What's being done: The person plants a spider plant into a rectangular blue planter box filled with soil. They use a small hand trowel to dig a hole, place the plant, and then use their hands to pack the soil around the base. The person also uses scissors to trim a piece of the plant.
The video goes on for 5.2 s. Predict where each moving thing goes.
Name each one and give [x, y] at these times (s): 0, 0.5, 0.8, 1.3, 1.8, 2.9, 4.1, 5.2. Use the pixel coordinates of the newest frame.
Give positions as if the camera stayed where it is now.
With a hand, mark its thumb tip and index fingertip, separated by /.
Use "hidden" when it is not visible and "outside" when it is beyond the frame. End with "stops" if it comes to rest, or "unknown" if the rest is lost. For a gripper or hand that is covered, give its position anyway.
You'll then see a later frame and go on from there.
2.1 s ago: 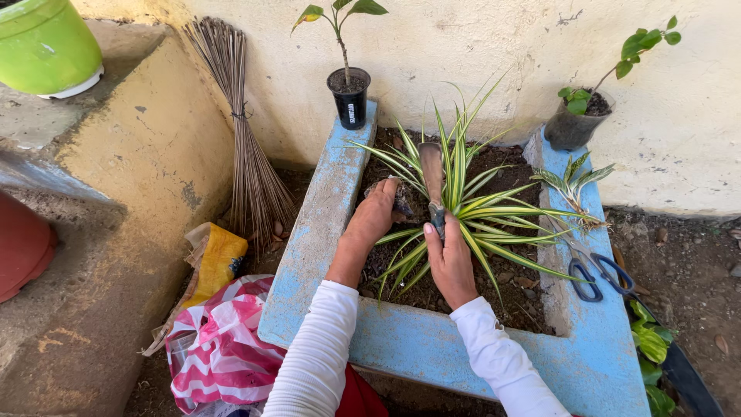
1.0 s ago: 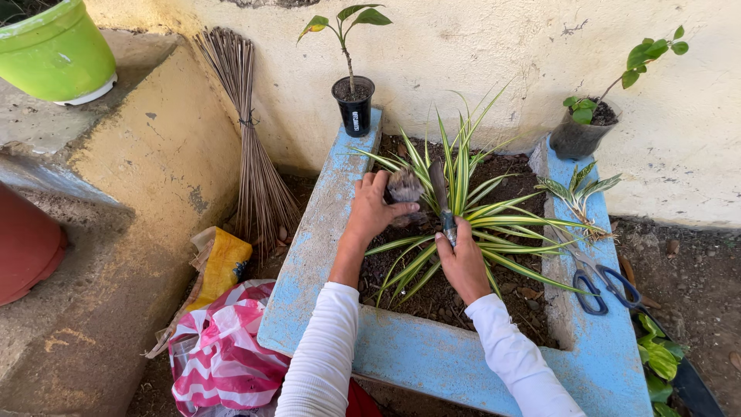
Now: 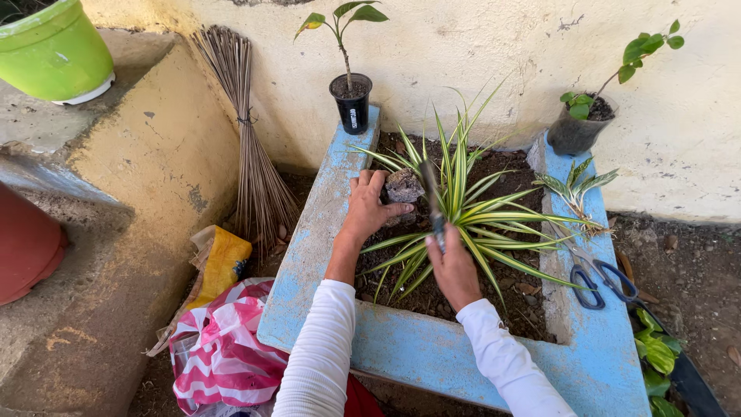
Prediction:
rusty hand trowel with dark handle: [435, 206] [424, 234] [447, 220] [469, 206] [457, 185] [430, 205] [427, 212] [426, 199]
dark clump of compacted soil: [402, 193] [400, 189] [434, 203] [434, 230] [388, 195] [405, 208] stops
left hand: [410, 211]/[387, 174] [411, 206]/[385, 171] [432, 226]/[426, 186] [432, 211]/[414, 175] [381, 188]/[370, 158] [404, 216]/[394, 183] [414, 251]/[401, 177] [414, 247]/[392, 179]
right hand: [427, 242]/[435, 238] [425, 252]/[434, 251] [452, 222]/[435, 226] [459, 234]/[460, 220] [448, 223]/[454, 203] [428, 235]/[437, 233] [421, 243]/[432, 232] [431, 225]/[433, 226]

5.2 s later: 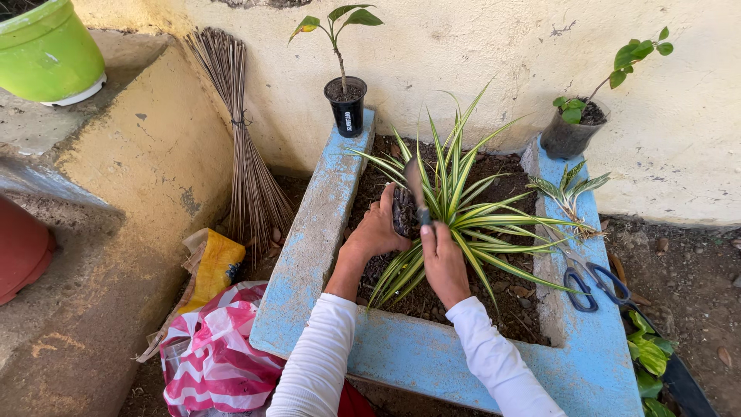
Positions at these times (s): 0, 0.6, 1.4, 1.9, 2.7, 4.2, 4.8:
rusty hand trowel with dark handle: [420, 203] [435, 191] [424, 214] [439, 196] [442, 188] [413, 211] [429, 200]
left hand: [408, 251]/[387, 183] [410, 251]/[388, 183] [409, 250]/[387, 184] [410, 252]/[388, 184] [413, 251]/[390, 184] [420, 247]/[390, 184] [433, 246]/[394, 189]
right hand: [425, 228]/[427, 230] [429, 230]/[438, 213] [431, 232]/[420, 244] [428, 231]/[435, 218] [431, 226]/[440, 215] [416, 242]/[427, 239] [429, 235]/[442, 221]

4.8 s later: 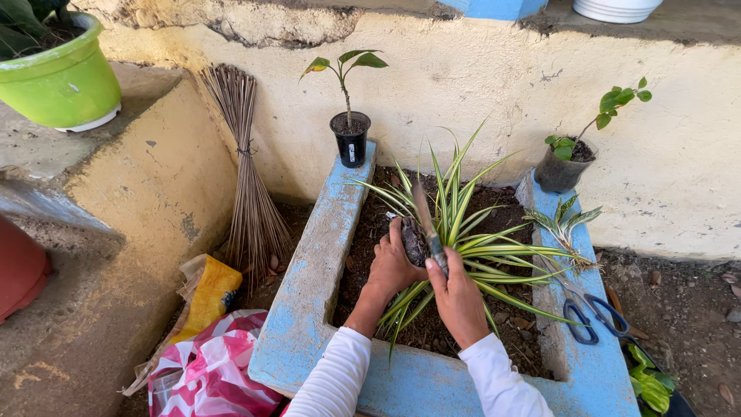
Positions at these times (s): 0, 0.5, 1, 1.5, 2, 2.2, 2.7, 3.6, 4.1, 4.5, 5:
rusty hand trowel with dark handle: [430, 229] [434, 212] [420, 232] [424, 240] [430, 220] [427, 227] [423, 234] [428, 245] [434, 229] [425, 236] [427, 240]
left hand: [433, 274]/[395, 217] [432, 273]/[394, 218] [430, 273]/[392, 218] [427, 276]/[391, 219] [426, 279]/[391, 220] [428, 278]/[390, 220] [427, 276]/[390, 218] [425, 278]/[392, 217] [423, 282]/[397, 217] [422, 280]/[397, 216] [408, 278]/[402, 217]
right hand: [430, 263]/[443, 250] [431, 249]/[440, 243] [429, 254]/[437, 254] [426, 262]/[439, 268] [434, 256]/[443, 259] [426, 259]/[438, 259] [425, 261]/[437, 264] [429, 267]/[439, 269] [432, 265]/[443, 261] [425, 269]/[435, 274] [426, 267]/[438, 265]

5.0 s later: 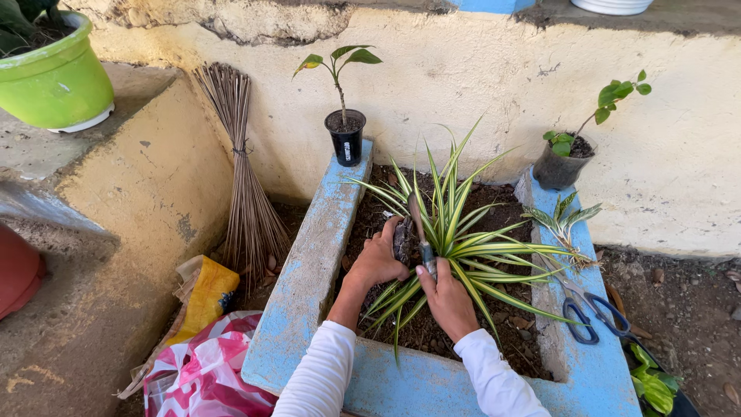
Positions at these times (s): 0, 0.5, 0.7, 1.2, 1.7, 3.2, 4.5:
rusty hand trowel with dark handle: [423, 239] [422, 235] [449, 218] [443, 227] [431, 232] [422, 238] [440, 223]
right hand: [421, 267]/[433, 264] [421, 265]/[432, 265] [434, 258]/[446, 248] [428, 259]/[436, 259] [419, 260]/[429, 261] [420, 268]/[434, 267] [421, 255]/[430, 258]

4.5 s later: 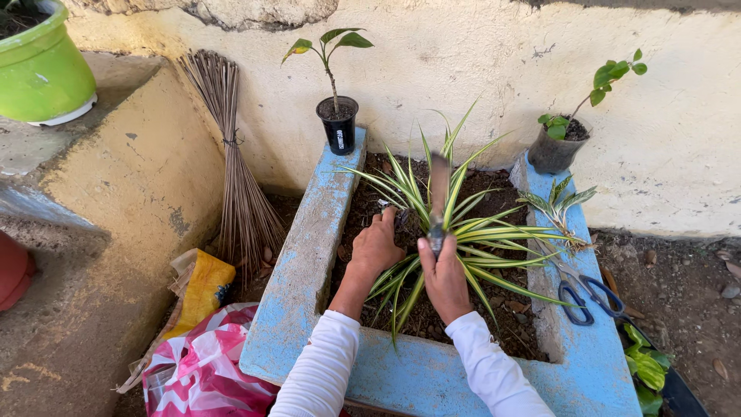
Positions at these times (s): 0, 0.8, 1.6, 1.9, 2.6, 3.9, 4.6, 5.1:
rusty hand trowel with dark handle: [438, 212] [438, 208] [416, 221] [420, 218] [413, 228] [414, 218] [431, 209] [422, 214]
right hand: [419, 245]/[428, 247] [425, 242]/[435, 242] [412, 253]/[424, 259] [411, 250]/[420, 257] [412, 261]/[427, 262] [415, 247]/[422, 256] [421, 246]/[425, 248] [415, 246]/[423, 249]

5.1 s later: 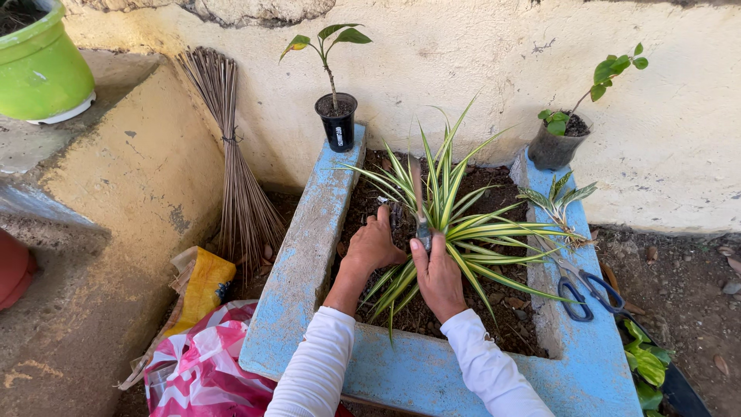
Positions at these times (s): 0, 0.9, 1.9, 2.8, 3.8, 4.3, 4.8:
rusty hand trowel with dark handle: [420, 210] [417, 225] [409, 239] [410, 240] [426, 234] [409, 241] [408, 246]
left hand: [404, 260]/[381, 210] [402, 259]/[385, 194] [406, 251]/[389, 197] [408, 244]/[388, 200] [402, 253]/[396, 203] [402, 252]/[388, 204] [386, 201]/[377, 200]
right hand: [414, 242]/[422, 245] [428, 245]/[441, 245] [416, 263]/[424, 239] [414, 263]/[421, 243] [432, 254]/[438, 241] [409, 269]/[415, 258] [413, 273]/[421, 252]

